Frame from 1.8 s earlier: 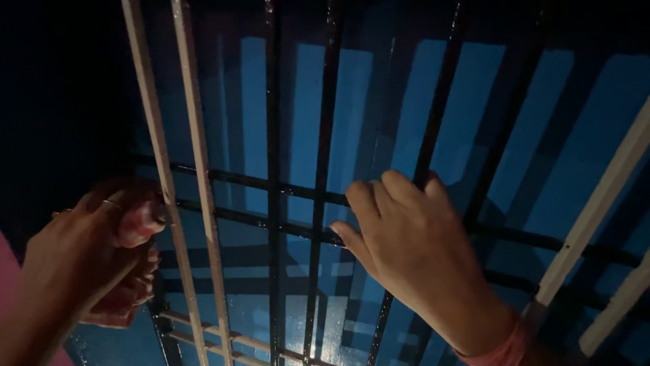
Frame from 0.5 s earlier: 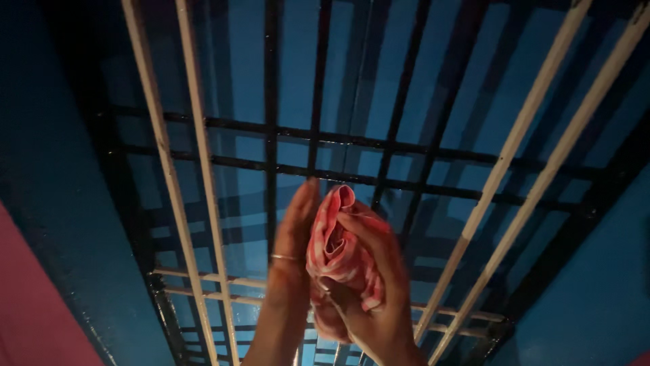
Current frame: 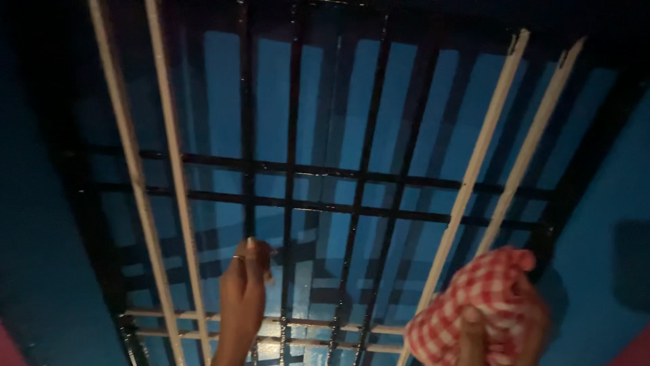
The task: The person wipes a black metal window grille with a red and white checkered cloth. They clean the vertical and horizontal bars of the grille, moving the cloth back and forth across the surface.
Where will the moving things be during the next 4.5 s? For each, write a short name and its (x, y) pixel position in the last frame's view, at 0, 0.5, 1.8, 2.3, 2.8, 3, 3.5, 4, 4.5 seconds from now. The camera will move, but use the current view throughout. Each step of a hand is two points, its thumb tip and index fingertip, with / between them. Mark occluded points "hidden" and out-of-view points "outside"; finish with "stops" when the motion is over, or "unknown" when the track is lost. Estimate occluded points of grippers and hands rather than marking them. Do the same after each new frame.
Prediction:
red and white checkered cloth: (475, 307) (454, 260) (462, 233) (435, 271) (426, 285) (429, 318) (525, 324) (484, 254) (483, 258)
left hand: (251, 245)/(271, 259) (248, 242)/(257, 275) (343, 261)/(334, 244) (334, 258)/(338, 295) (332, 256)/(342, 289) (326, 253)/(335, 287) (326, 254)/(335, 285) (325, 253)/(334, 284) (322, 250)/(331, 282)
right hand: (414, 290)/(459, 262) (422, 259)/(468, 235) (421, 232)/(473, 212) (403, 272)/(448, 254) (389, 291)/(434, 272) (398, 322)/(442, 289) (497, 322)/(556, 299) (441, 261)/(520, 241) (447, 257)/(509, 227)

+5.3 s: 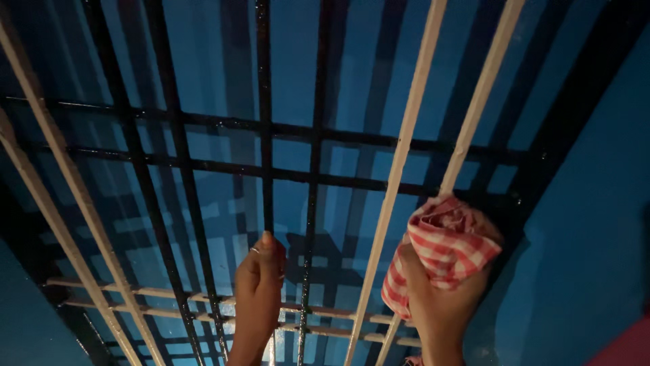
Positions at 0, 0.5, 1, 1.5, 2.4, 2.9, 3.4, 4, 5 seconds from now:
red and white checkered cloth: (442, 249) (440, 245) (432, 274) (426, 280) (502, 228) (501, 251) (587, 164) outside outside
left hand: (264, 235)/(278, 269) (263, 234)/(277, 268) (266, 238)/(278, 272) (263, 238)/(280, 269) (277, 240)/(290, 270) (277, 237)/(289, 269) (279, 239)/(295, 265) (285, 218)/(295, 238) (284, 177)/(260, 184)
right hand: (401, 247)/(435, 231) (404, 246)/(442, 226) (397, 257)/(426, 241) (393, 265)/(418, 250) (454, 228)/(520, 195) (452, 247)/(535, 194) (598, 112)/(642, 39) outside (625, 127)/(572, 95)

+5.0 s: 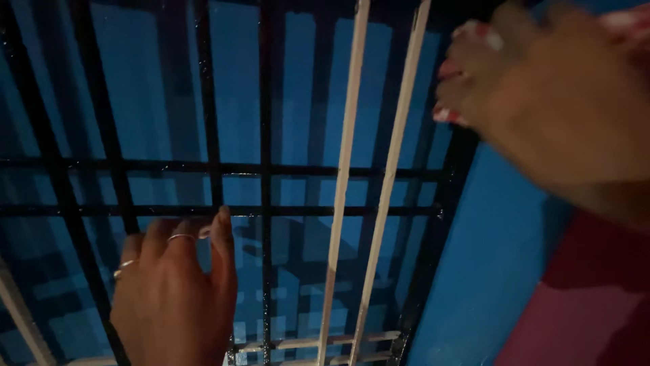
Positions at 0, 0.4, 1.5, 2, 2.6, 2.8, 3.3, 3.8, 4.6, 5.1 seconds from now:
red and white checkered cloth: (518, 56) (573, 64) (593, 48) (579, 94) (593, 62) (567, 107) (588, 53) (561, 60) (563, 99) (563, 85)
left hand: (224, 220)/(202, 229) (381, 184)/(350, 146) (366, 192)/(361, 162) (358, 194)/(357, 161) (363, 192)/(360, 161) (365, 191)/(364, 155) (365, 199)/(366, 161) (370, 202)/(370, 162) (374, 201)/(373, 164) (367, 201)/(367, 163)
right hand: (483, 151)/(446, 131) (506, 130)/(461, 97) (527, 112)/(482, 76) (501, 137)/(456, 105) (493, 127)/(457, 101) (478, 148)/(446, 127) (474, 122)/(459, 94) (482, 137)/(459, 110) (464, 160)/(446, 140) (481, 144)/(445, 123)

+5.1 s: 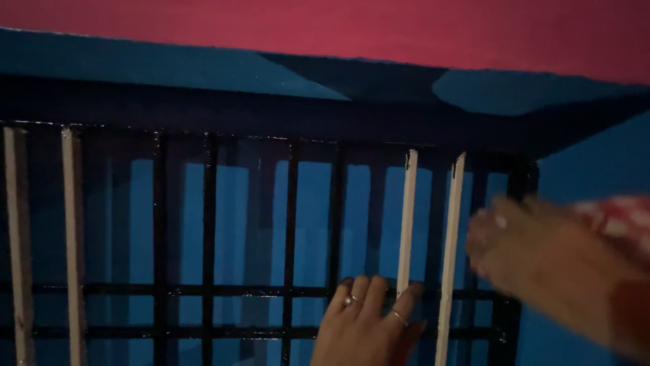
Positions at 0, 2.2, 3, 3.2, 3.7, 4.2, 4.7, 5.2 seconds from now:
red and white checkered cloth: (589, 224) (544, 317) outside outside outside outside (505, 253) (507, 215)
left hand: (421, 331)/(416, 289) (420, 320)/(415, 282) (425, 319)/(422, 281) (427, 321)/(423, 281) (430, 318)/(427, 282) (423, 318)/(423, 280) (425, 324)/(422, 281) (420, 319)/(419, 284)
right hand: (526, 273)/(485, 251) outside/(501, 326) outside outside/(463, 358) outside outside/(459, 353) (511, 224)/(535, 209) (493, 183)/(531, 153)

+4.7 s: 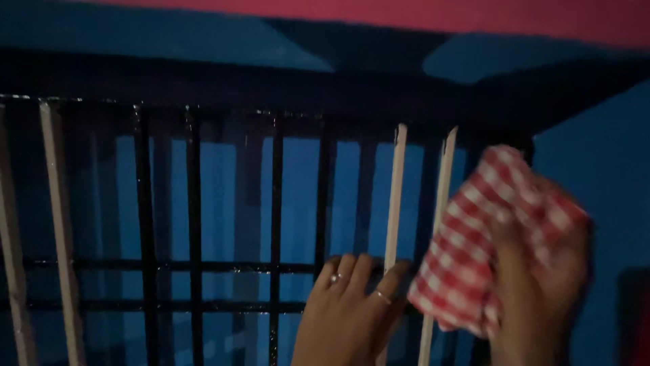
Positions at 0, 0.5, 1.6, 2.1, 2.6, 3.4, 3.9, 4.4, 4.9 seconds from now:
red and white checkered cloth: (487, 239) (491, 200) (291, 116) (275, 146) (380, 148) (465, 174) (318, 163) (511, 146) (200, 136)
left hand: (403, 310)/(402, 266) (399, 304)/(400, 269) (399, 305)/(402, 265) (213, 200)/(195, 188) (178, 226)/(168, 176) (250, 248)/(242, 245) (242, 250)/(238, 251) (246, 252)/(241, 251) (242, 267)/(238, 249)
right hand: (495, 210)/(522, 194) (478, 165)/(521, 134) (185, 144)/(159, 110) (228, 144)/(197, 83) (339, 147)/(342, 95) (425, 158)/(432, 115) (287, 164)/(283, 106) (594, 121)/(574, 129) (239, 127)/(289, 78)

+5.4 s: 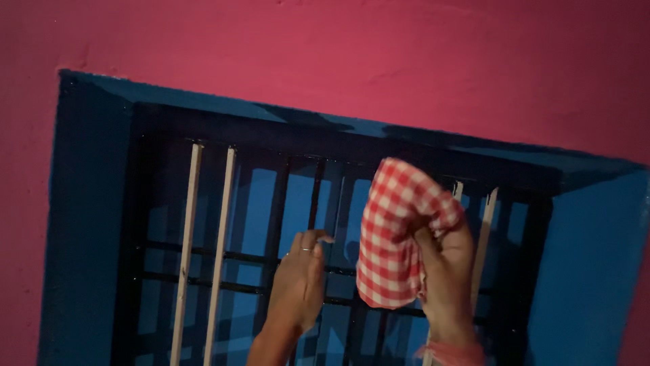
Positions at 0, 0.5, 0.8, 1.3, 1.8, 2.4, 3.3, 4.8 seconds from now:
red and white checkered cloth: (401, 232) (323, 248) (343, 271) (531, 175) (387, 163) (361, 179) (469, 224) (629, 291)
left hand: (316, 243)/(326, 240) (333, 251)/(328, 250) (339, 250)/(325, 264) (347, 244)/(336, 259) (348, 256)/(333, 262) (353, 269)/(344, 252) (351, 265)/(341, 263) (342, 269)/(338, 262)
right hand: (413, 218)/(419, 197) (339, 251)/(333, 227) (347, 292)/(351, 245) (503, 181)/(582, 165) (409, 166)/(446, 149) (370, 182)/(431, 155) (489, 234)/(503, 184) (595, 315)/(566, 284)

